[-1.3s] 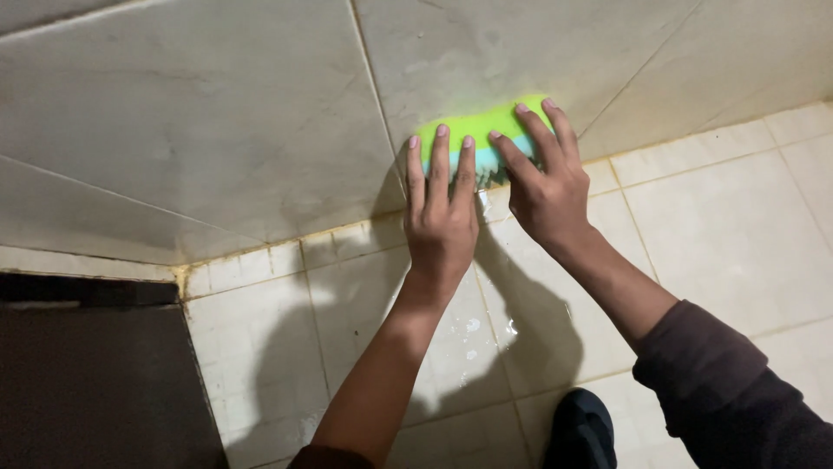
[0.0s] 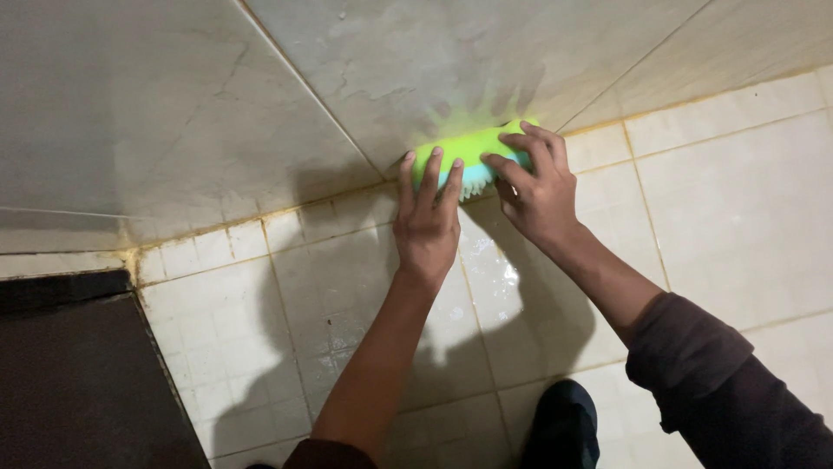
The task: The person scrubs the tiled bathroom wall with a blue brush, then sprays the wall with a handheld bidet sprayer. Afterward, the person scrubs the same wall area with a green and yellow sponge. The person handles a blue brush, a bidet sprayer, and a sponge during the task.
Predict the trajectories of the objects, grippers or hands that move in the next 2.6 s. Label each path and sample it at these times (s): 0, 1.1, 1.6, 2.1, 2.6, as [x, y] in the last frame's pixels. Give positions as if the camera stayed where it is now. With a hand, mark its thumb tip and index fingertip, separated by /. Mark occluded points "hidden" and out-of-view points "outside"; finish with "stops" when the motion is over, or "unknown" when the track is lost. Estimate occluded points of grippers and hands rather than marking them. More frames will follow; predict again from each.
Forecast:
left hand: [443, 196]/[460, 161] [438, 185]/[446, 146] [438, 187]/[449, 152] [447, 196]/[458, 167] [454, 199]/[460, 176]
right hand: [506, 176]/[485, 158] [501, 159]/[485, 136] [504, 169]/[483, 144] [501, 182]/[487, 161] [502, 188]/[491, 169]

